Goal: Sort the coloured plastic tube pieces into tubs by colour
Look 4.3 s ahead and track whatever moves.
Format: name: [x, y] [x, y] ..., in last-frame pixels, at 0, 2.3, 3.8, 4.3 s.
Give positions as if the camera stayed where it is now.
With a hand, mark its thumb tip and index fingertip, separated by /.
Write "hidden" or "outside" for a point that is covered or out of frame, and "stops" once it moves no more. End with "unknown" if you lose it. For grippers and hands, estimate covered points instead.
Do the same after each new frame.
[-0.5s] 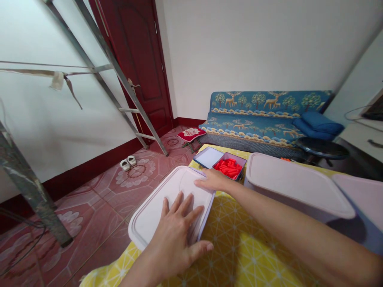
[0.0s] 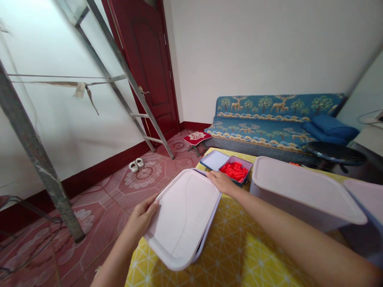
pale pink tub lid: [183, 215] [178, 216] hidden [169, 216]
small lilac plastic tub: [200, 238] [199, 235] hidden [183, 246]
blue patterned hinged tin: [235, 172] [223, 175] [218, 188] [233, 252]
right hand: [206, 173]/[207, 178] [202, 169]/[203, 174] [204, 174]/[207, 171] [213, 226]/[215, 211]

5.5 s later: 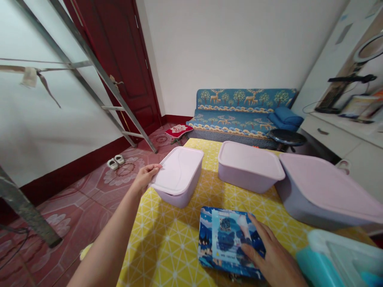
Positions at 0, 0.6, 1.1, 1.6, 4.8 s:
blue patterned hinged tin: [231, 242] [227, 243] [226, 250] [227, 266] [236, 235]
left hand: [163, 168]/[163, 167] [151, 175]/[151, 170] outside/[208, 227] [202, 284]/[202, 226] [194, 207]/[205, 201]
right hand: [245, 240]/[249, 215] [247, 274]/[236, 225] [249, 284]/[251, 240] outside/[259, 259] [272, 267]/[279, 275]

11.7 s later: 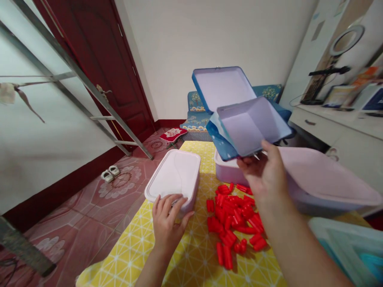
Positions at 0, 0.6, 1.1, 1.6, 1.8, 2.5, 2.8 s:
pale pink tub lid: [174, 174] [174, 178] [157, 194] [165, 194] [168, 193] [171, 192] [164, 175]
blue patterned hinged tin: [250, 129] [200, 130] [196, 147] [196, 155] [192, 154] stops
left hand: [190, 209]/[187, 200] [177, 209]/[184, 205] [162, 226]/[170, 219] [164, 227]/[174, 223] [166, 224]/[177, 221] [125, 216]/[117, 207] unknown
right hand: [252, 136]/[250, 141] [208, 133]/[207, 136] [199, 143]/[201, 145] [195, 147]/[197, 148] [191, 146]/[190, 147] [186, 192]/[184, 197] [189, 183]/[184, 182]

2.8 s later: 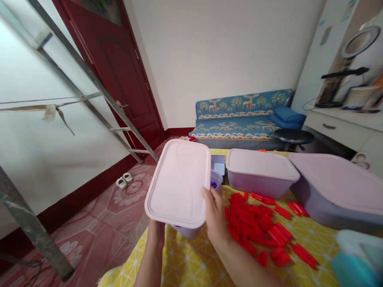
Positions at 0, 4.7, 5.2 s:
pale pink tub lid: [181, 180] [273, 163] [273, 163]
small lilac plastic tub: hidden [292, 208] [276, 200]
right hand: [205, 188]/[199, 187] [359, 242]/[336, 226] [367, 241]/[337, 220]

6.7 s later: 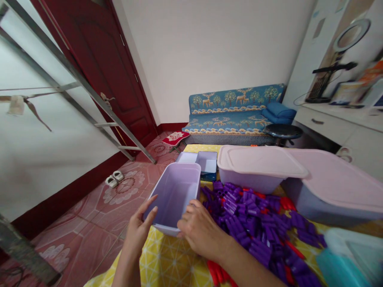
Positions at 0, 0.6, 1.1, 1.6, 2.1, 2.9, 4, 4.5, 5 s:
pale pink tub lid: [265, 162] [265, 162] [265, 162] [265, 162] [265, 162] [268, 162] [260, 162] [209, 181] [194, 188]
left hand: [158, 207]/[156, 197] [156, 213]/[158, 197] [151, 215]/[154, 199] [151, 214]/[154, 199] [153, 213]/[156, 199] [185, 223]/[186, 213] [185, 231]/[186, 219] [181, 205]/[181, 192] [187, 213]/[181, 203]
right hand: [176, 236]/[183, 234] [174, 236]/[177, 229] [211, 181]/[205, 180] unknown

